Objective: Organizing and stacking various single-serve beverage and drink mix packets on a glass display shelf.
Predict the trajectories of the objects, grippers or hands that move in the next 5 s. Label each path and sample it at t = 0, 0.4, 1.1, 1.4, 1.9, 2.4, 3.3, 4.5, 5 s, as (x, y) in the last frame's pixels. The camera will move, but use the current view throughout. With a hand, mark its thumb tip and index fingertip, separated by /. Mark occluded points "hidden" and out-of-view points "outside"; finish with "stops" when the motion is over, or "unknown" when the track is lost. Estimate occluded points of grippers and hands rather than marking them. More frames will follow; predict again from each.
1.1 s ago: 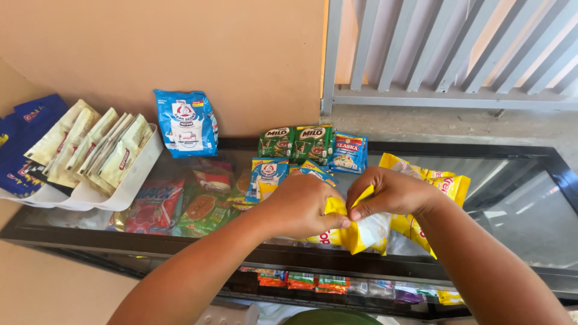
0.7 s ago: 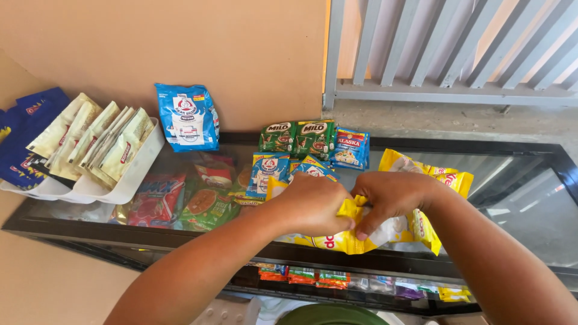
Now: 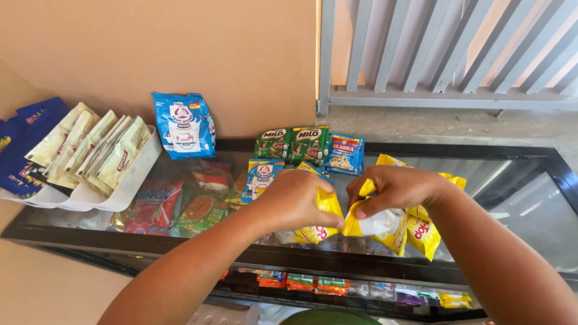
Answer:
yellow Krem-Top packet: (316, 221) (298, 185) (352, 197) (371, 192) (337, 174) (225, 134) (227, 125) (223, 108) (223, 108)
yellow Krem-Top packet: (377, 219) (417, 173) (418, 180) (424, 181) (424, 181) (424, 181) hidden (386, 184) (341, 152)
left hand: (337, 230)/(325, 201) (304, 153)/(308, 159) (327, 164)/(340, 169) (350, 166)/(360, 168) (318, 177)/(308, 160) (213, 137)/(211, 136) (234, 148)/(235, 139) (366, 178)/(382, 139) (303, 155)/(284, 105)
right hand: (359, 222)/(357, 220) (399, 143)/(396, 136) (387, 197)/(386, 165) (378, 220)/(363, 189) (346, 179)/(338, 175) (243, 142)/(251, 135) (258, 129)/(267, 109) (396, 190)/(425, 171) (340, 169)/(339, 166)

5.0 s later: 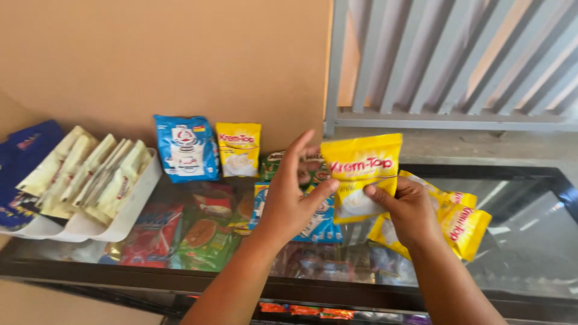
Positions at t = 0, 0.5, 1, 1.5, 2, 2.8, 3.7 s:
yellow Krem-Top packet: (363, 178) (266, 164) (249, 159) (253, 155) (237, 159) stops
yellow Krem-Top packet: (456, 226) (456, 226) (456, 226) (456, 226) (456, 226) (417, 209) (300, 191)
left hand: (336, 187)/(316, 135) (248, 171)/(246, 164) (235, 163)/(232, 163) (234, 160)/(229, 152) (257, 162)/(250, 152) (411, 216)/(421, 191) (281, 196)/(275, 182)
right hand: (365, 196)/(361, 192) (275, 169)/(274, 164) (255, 157)/(262, 149) (240, 199)/(242, 185) (296, 185)/(300, 180) (452, 243)/(455, 238) (294, 192)/(297, 178)

